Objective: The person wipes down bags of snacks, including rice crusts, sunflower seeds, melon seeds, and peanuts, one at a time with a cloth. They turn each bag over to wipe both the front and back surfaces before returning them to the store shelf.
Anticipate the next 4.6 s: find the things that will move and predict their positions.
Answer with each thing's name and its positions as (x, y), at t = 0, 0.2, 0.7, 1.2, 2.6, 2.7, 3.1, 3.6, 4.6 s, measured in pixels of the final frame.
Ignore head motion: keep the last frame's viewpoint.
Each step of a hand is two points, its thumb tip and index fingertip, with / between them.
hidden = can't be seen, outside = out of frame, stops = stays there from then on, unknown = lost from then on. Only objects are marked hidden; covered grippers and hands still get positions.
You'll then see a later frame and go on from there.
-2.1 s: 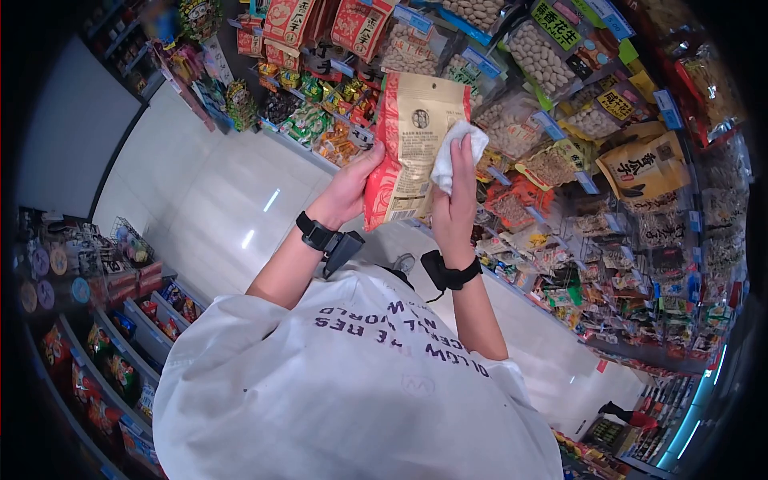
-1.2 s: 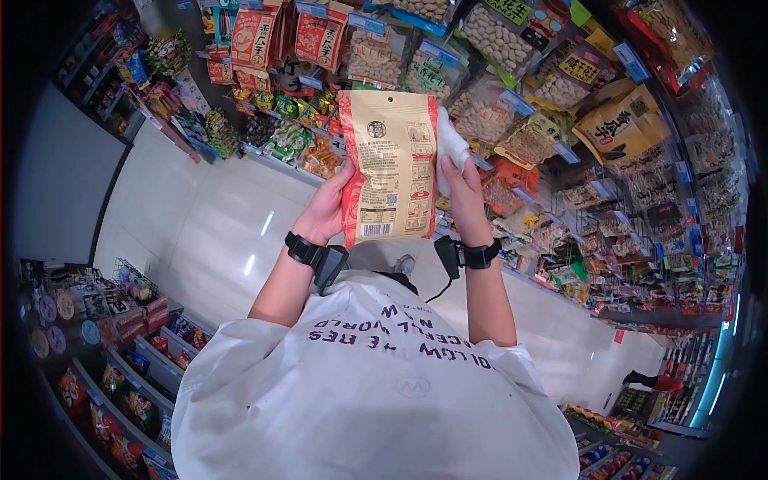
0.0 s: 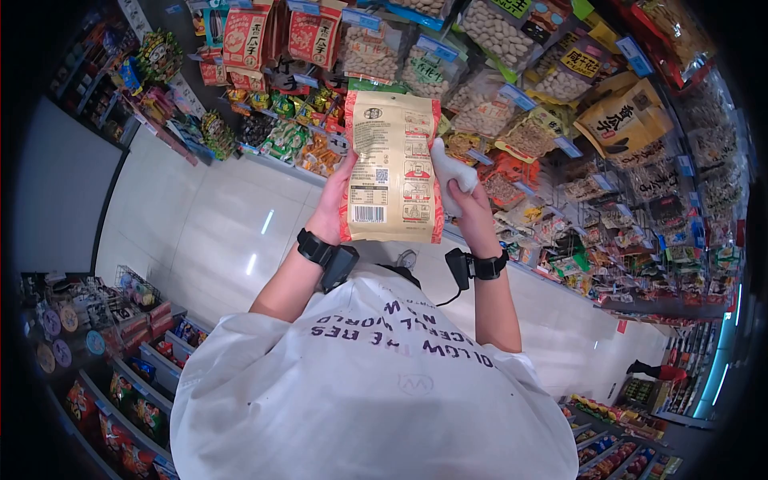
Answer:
red and tan sunflower seed bag: (392, 167) (390, 161) (385, 143) (403, 167) (418, 180) (419, 181) (431, 185) (407, 172) (360, 146)
white cloth: (451, 175) (454, 180) (463, 171) (434, 168) (470, 176) (474, 175) (417, 155) (397, 155) (424, 165)
left hand: (352, 151)/(386, 151) (349, 147)/(382, 146) (343, 133)/(376, 131) (391, 168)/(384, 149) (404, 172)/(402, 151) (406, 175)/(403, 151) (416, 186)/(414, 155) (376, 150)/(386, 142) (321, 139)/(345, 133)
right hand: (451, 181)/(446, 162) (456, 189)/(450, 173) (463, 186)/(459, 163) (425, 176)/(416, 163) (457, 173)/(451, 163) (464, 172)/(458, 164) (422, 183)/(418, 147) (402, 185)/(391, 149) (435, 192)/(417, 159)

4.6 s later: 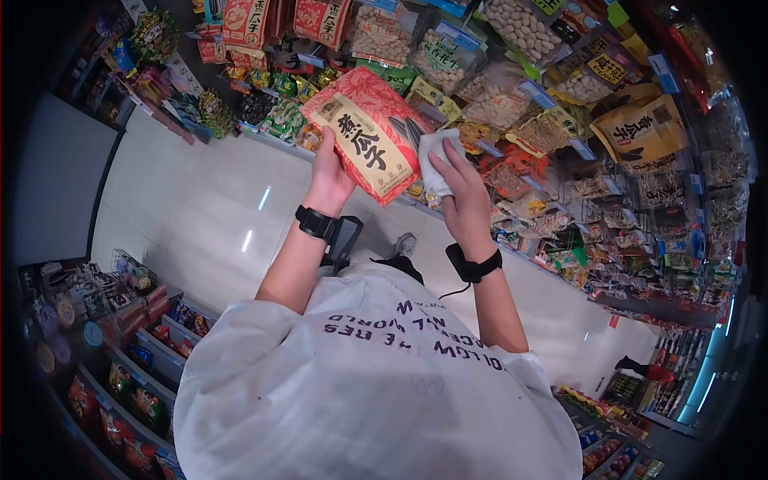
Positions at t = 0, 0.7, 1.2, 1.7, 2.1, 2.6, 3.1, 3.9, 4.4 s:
red and tan sunflower seed bag: (370, 134) (356, 130) (384, 125) (428, 176) (448, 146) (424, 167) (450, 126) (629, 192) (686, 165)
white cloth: (439, 161) (445, 157) (400, 211) (485, 174) (487, 162) (458, 123) (482, 154) (645, 202) (684, 221)
left hand: (328, 125)/(353, 119) (310, 127)/(332, 116) (342, 121)/(345, 108) (408, 152)/(408, 137) (444, 211)/(438, 141) (409, 203)/(431, 169) (443, 176)/(452, 137) (615, 208)/(632, 160) (676, 192)/(696, 157)
right hand: (448, 190)/(433, 155) (447, 179)/(439, 158) (421, 195)/(410, 179) (468, 185)/(456, 163) (445, 168)/(461, 140) (457, 164)/(457, 119) (440, 210)/(491, 148) (632, 239)/(632, 212) (688, 226)/(686, 212)

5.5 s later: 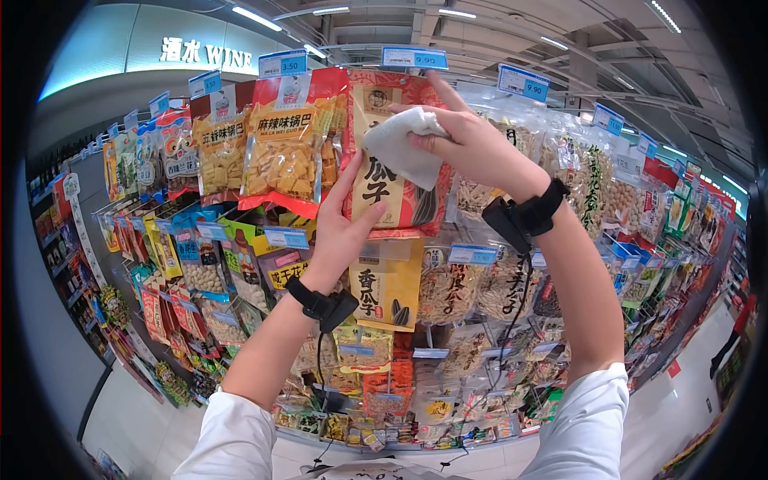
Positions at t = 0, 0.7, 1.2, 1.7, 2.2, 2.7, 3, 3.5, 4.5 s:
white cloth: (404, 144) (417, 149) (510, 176) (520, 202) (545, 203) (499, 347) (423, 358) (342, 366) (337, 371)
clear bag of pale melon seeds: (504, 142) (504, 142) (504, 142) (511, 170) (516, 168) (436, 314) (395, 364) (329, 382) (314, 393)
left hand: (385, 205)/(360, 152) (392, 189)/(372, 141) (446, 227)/(445, 178) (489, 201)/(476, 176) (509, 211)/(505, 191) (423, 360)/(429, 331) (389, 415)/(392, 384) (338, 427)/(331, 401) (318, 424)/(307, 404)
right hand: (421, 139)/(404, 119) (429, 142)/(422, 124) (522, 165)/(522, 153) (534, 188)/(520, 189) (561, 186)/(547, 184) (518, 331)/(509, 320) (427, 381)/(426, 356) (353, 388)/(339, 367) (344, 387)/(337, 366)

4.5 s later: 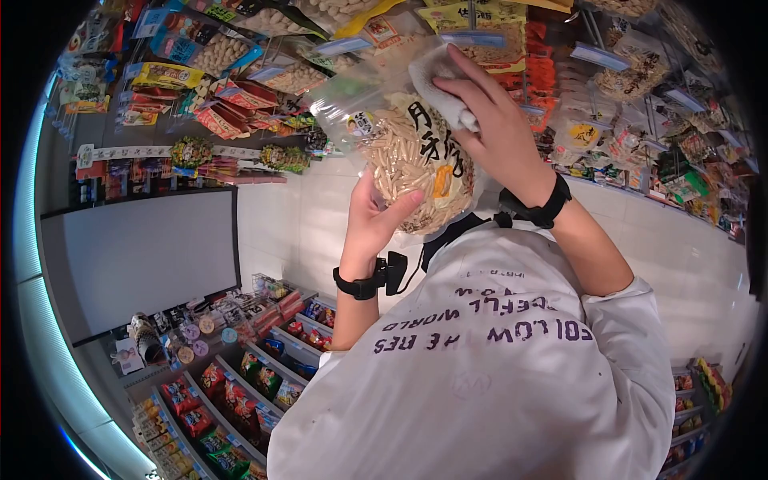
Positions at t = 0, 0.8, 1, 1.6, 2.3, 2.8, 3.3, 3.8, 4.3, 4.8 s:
white cloth: (442, 86) (436, 133) (473, 82) (357, 174) (288, 233) (328, 231) (317, 234) (299, 251) (285, 205) (307, 232)
clear bag of pale melon seeds: (402, 142) (441, 127) (424, 142) (388, 151) (259, 221) (272, 214) (303, 216) (257, 224) (253, 236) (253, 240)
left hand: (421, 190)/(402, 153) (457, 202)/(439, 155) (426, 200)/(409, 158) (351, 192)/(374, 167) (252, 245)/(262, 216) (276, 215)/(295, 191) (303, 216)/(335, 201) (266, 232)/(286, 210) (255, 245)/(270, 222) (256, 236)/(273, 217)
right hand: (459, 115)/(438, 78) (471, 148)/(431, 124) (503, 123)/(459, 90) (382, 195)/(348, 175) (309, 242)/(282, 245) (351, 245)/(313, 237) (337, 248)/(299, 228) (316, 262)/(283, 252) (310, 217)/(270, 199) (327, 244)/(290, 226)

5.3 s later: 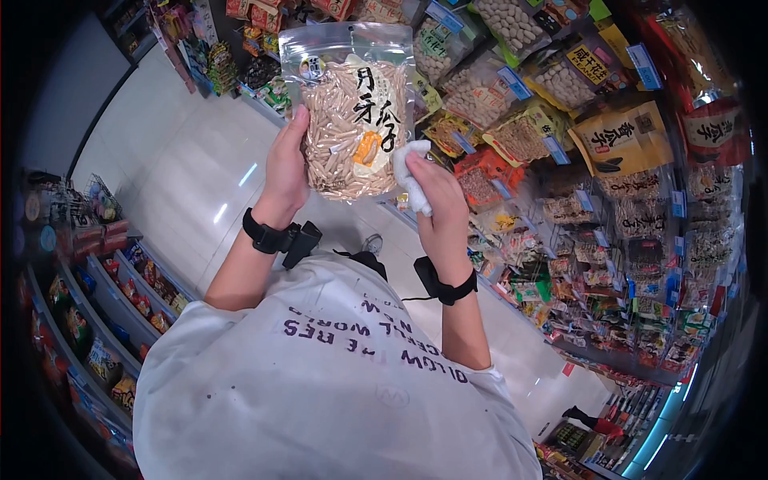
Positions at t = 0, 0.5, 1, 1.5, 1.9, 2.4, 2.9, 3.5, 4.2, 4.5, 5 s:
white cloth: (412, 175) (382, 138) (408, 175) (452, 205) (493, 164) (491, 138) (438, 115) (362, 130) (382, 138) (425, 143) (506, 198)
clear bag of pale melon seeds: (350, 114) (353, 118) (416, 107) (411, 135) (432, 146) (422, 162) (417, 153) (387, 91) (340, 82) (385, 95) (482, 126)
left hand: (301, 109)/(330, 102) (314, 115)/(344, 110) (410, 191)/(411, 126) (371, 164)/(382, 142) (399, 204)/(404, 170) (398, 214)/(406, 173) (389, 203)/(399, 169) (357, 154)/(377, 129) (306, 83)/(340, 78) (352, 88)/(380, 89) (454, 139)/(460, 138)
right hand: (422, 196)/(413, 155) (387, 173)/(370, 126) (371, 188)/(420, 137) (440, 206)/(447, 173) (477, 181)/(502, 144) (475, 171)/(493, 122) (433, 157)/(436, 99) (375, 167)/(335, 128) (403, 161)/(365, 137) (432, 174)/(409, 135) (505, 222)/(522, 190)

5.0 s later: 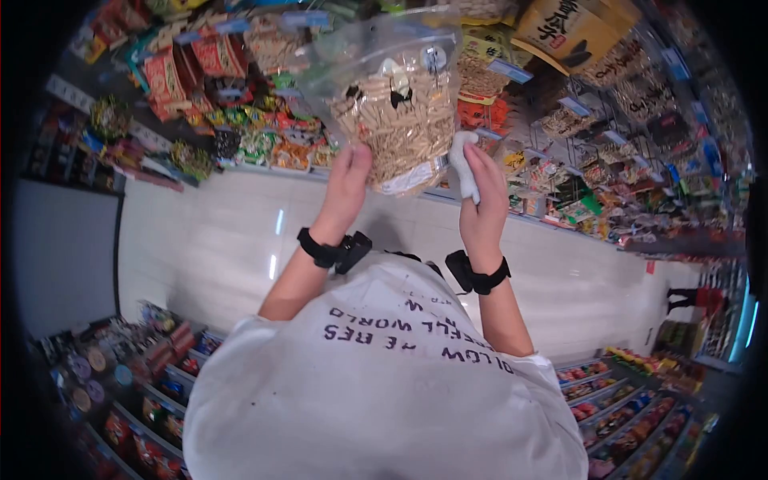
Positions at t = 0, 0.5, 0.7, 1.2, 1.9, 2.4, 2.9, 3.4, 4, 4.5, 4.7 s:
white cloth: (463, 166) (600, 225) (614, 233) (614, 248) (615, 227) (590, 237) (574, 240) (546, 254) (570, 245) (581, 215) (551, 233)
clear bag of pale melon seeds: (390, 108) (547, 182) (579, 204) (577, 227) (564, 238) (553, 226) (543, 211) (530, 198) (520, 203) (550, 225) (549, 212)
left hand: (363, 145)/(380, 131) (533, 213)/(513, 199) (566, 239)/(558, 216) (561, 267)/(563, 245) (557, 269)/(554, 245) (543, 261)/(538, 239) (535, 226)/(521, 210) (508, 214)/(517, 209) (497, 214)/(505, 202) (544, 236)/(531, 236) (529, 235)/(522, 232)
right hand: (477, 191)/(474, 149) (595, 233)/(612, 210) (600, 252)/(624, 230) (605, 261)/(622, 248) (599, 243)/(617, 228) (581, 252)/(589, 242) (566, 259)/(575, 240) (544, 274)/(541, 273) (562, 268)/(564, 252) (570, 236)/(581, 210) (550, 251)/(551, 232)

